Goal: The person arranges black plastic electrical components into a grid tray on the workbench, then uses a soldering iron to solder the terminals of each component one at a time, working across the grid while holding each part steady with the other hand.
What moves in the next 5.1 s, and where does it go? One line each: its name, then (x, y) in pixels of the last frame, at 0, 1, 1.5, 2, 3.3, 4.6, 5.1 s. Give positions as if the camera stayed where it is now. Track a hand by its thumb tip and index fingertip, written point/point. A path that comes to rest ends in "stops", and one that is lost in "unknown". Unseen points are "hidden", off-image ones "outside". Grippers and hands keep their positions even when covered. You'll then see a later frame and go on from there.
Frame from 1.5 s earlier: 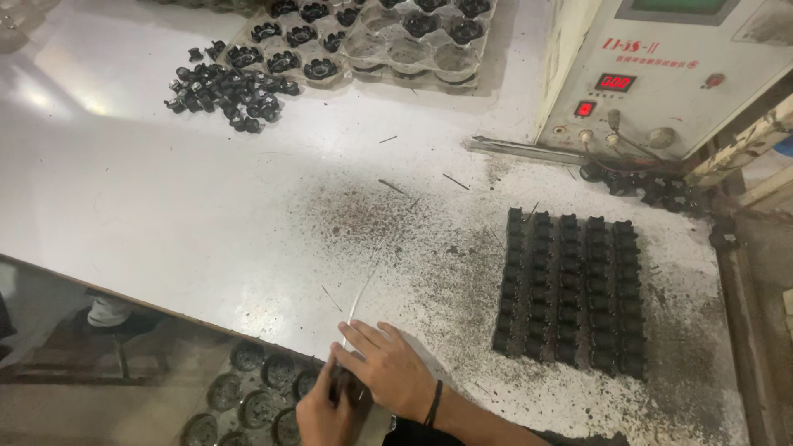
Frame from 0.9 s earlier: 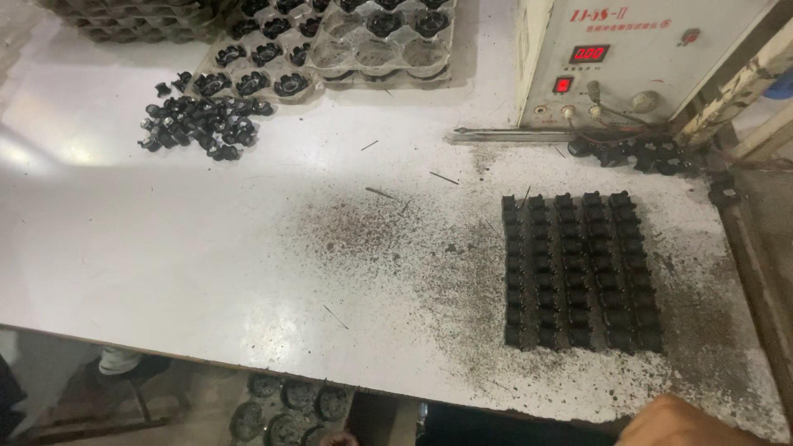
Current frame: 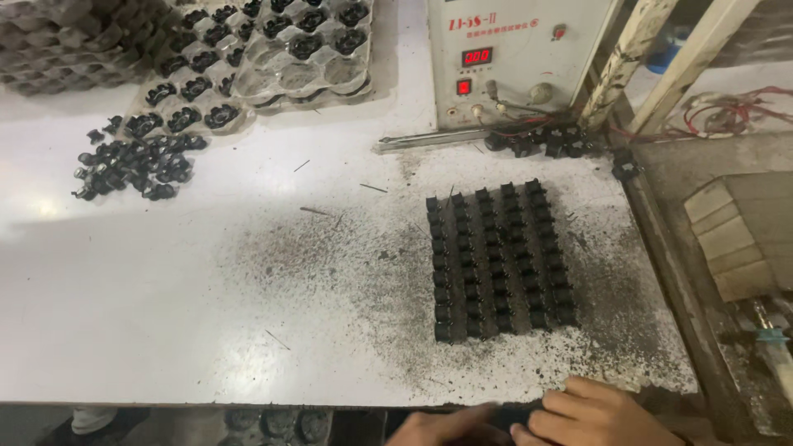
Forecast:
soldering iron with blue and cream handle: hidden outside (710, 401) (717, 413) (698, 428) (725, 421) (690, 392)
silver solder wire: (558, 409) (531, 433) hidden hidden (480, 369) hidden hidden
left hand: (473, 413)/(484, 398) outside (695, 409)/(709, 408) (687, 424)/(705, 417) (555, 348)/(571, 329) (543, 326)/(558, 315) (545, 326)/(557, 315)
right hand: outside/(542, 438) outside (697, 428)/(736, 411) (740, 440)/(706, 372) (651, 404)/(656, 371) (687, 398)/(683, 372) (653, 377)/(659, 348)

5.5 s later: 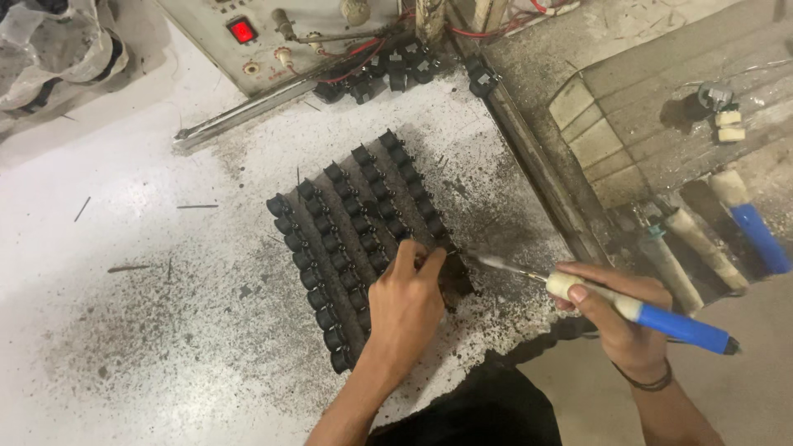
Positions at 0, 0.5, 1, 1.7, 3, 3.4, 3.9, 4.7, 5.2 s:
soldering iron with blue and cream handle: (610, 301) (573, 307) (598, 270) (567, 266) (565, 233) (544, 218) (564, 216) (577, 192) (551, 187)
silver solder wire: hidden hidden hidden hidden (350, 393) hidden hidden hidden (331, 372)
left hand: (425, 276)/(440, 248) (440, 275)/(451, 260) (407, 247)/(422, 221) (428, 240)/(436, 232) (425, 217)/(432, 210) (419, 220)/(428, 207) (407, 197)/(413, 189) (406, 192)/(414, 195) (405, 182)/(409, 178)
right hand: (577, 289)/(567, 267) (533, 297)/(533, 266) (568, 258)/(556, 237) (527, 259)/(526, 231) (527, 226)/(522, 205) (512, 219)/(511, 196) (533, 210)/(524, 190) (532, 184)/(523, 167) (519, 183)/(511, 165)

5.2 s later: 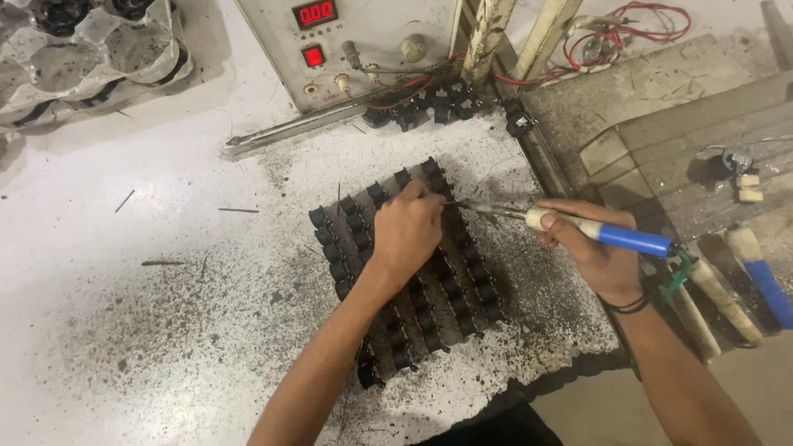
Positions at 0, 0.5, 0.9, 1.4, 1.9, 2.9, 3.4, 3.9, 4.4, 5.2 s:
soldering iron with blue and cream handle: (579, 227) (563, 214) (557, 211) (579, 210) (569, 199) (563, 184) (558, 180) (550, 170) (543, 164) (532, 189)
silver solder wire: (348, 388) (351, 395) (352, 398) (360, 374) (367, 351) (354, 349) (358, 351) (358, 352) (362, 346) (350, 368)
left hand: (436, 208)/(440, 205) (446, 206)/(449, 205) (448, 203)/(449, 203) (424, 154)/(422, 148) (442, 188)/(444, 185) (425, 176)/(434, 167) (433, 173)/(435, 174) (433, 177)/(433, 179) (437, 173)/(439, 170) (405, 187)/(407, 184)
right hand: (548, 220)/(541, 203) (526, 207)/(525, 191) (520, 206)/(520, 192) (549, 201)/(542, 185) (538, 195)/(532, 178) (533, 180)/(528, 165) (524, 176)/(523, 163) (518, 170)/(515, 154) (508, 167)/(508, 154) (502, 186)/(496, 171)

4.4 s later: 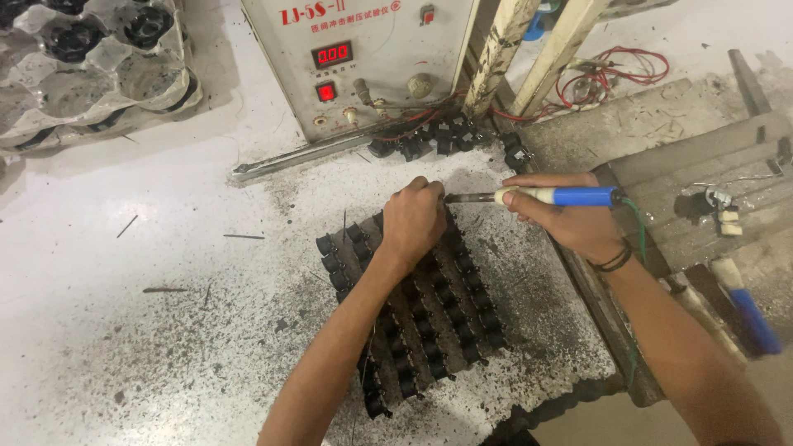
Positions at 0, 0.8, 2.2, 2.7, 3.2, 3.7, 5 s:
soldering iron with blue and cream handle: (539, 196) (529, 219) (536, 242) (521, 236) (512, 228) (544, 229) (541, 254)
silver solder wire: (364, 372) (352, 395) (356, 399) (355, 395) (349, 397) hidden hidden
left hand: (438, 201)/(439, 198) (407, 215)/(408, 211) (414, 234)/(415, 228) (415, 233)/(419, 228) (410, 228)/(410, 229) (394, 223)/(393, 222) (418, 251)/(421, 245)
right hand: (507, 198)/(506, 185) (501, 215)/(495, 201) (505, 238)/(500, 221) (490, 236)/(489, 219) (485, 227)/(484, 214) (514, 225)/(508, 211) (507, 250)/(503, 233)

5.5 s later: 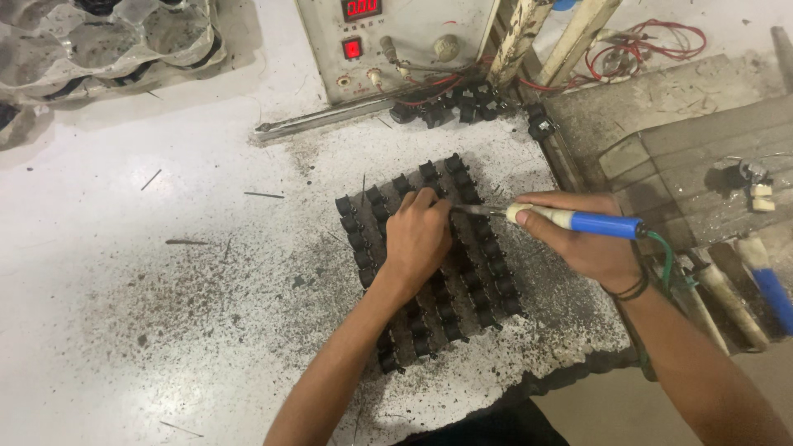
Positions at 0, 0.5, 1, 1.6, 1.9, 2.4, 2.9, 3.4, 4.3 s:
soldering iron with blue and cream handle: (554, 218) (586, 240) (576, 254) (565, 251) (560, 252) (592, 282) (573, 271) (607, 265) (584, 290)
silver solder wire: hidden (355, 402) (357, 419) (357, 421) (357, 424) hidden hidden hidden hidden
left hand: (437, 217)/(442, 213) (417, 208)/(419, 206) (438, 234)/(442, 235) (442, 240)/(445, 235) (445, 239)/(449, 228) (441, 257)/(446, 248) (451, 259)/(453, 253) (432, 239)/(429, 238) (460, 278)/(461, 270)
right hand: (520, 215)/(517, 199) (551, 230)/(544, 212) (542, 247)/(537, 228) (532, 242)/(529, 227) (525, 241)/(524, 228) (561, 274)/(554, 254) (538, 265)/(537, 243) (563, 253)/(556, 233) (545, 278)/(544, 260)

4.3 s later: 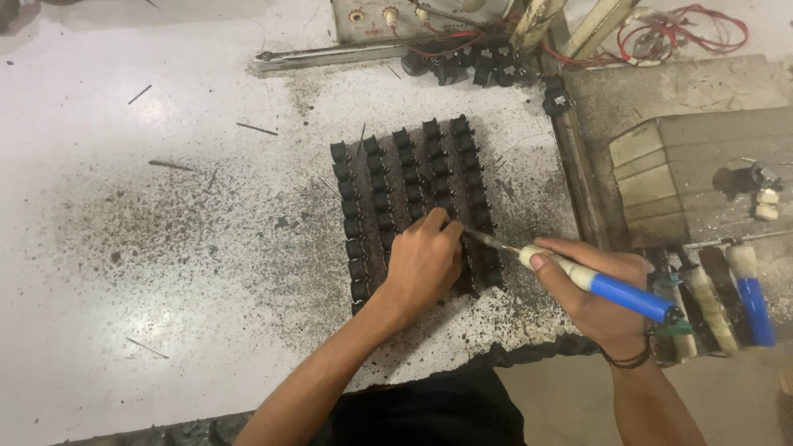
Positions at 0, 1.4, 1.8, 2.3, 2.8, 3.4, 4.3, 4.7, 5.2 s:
soldering iron with blue and cream handle: (572, 273) (580, 305) (611, 311) (607, 345) (585, 341) (616, 387) (597, 385) (624, 374) outside
left hand: (449, 246)/(452, 238) (456, 269)/(458, 260) (429, 259)/(433, 249) (458, 287)/(464, 273) (462, 289)/(466, 279) (447, 311)/(456, 295) (468, 312)/(469, 302) (451, 311)/(458, 298) (544, 401)/(569, 392)
right hand: (535, 255)/(538, 237) (544, 285)/(547, 267) (577, 294)/(572, 273) (571, 321)/(572, 299) (544, 316)/(552, 294) (583, 363)/(583, 338) (559, 357)/(566, 330) (587, 352)/(589, 325) outside

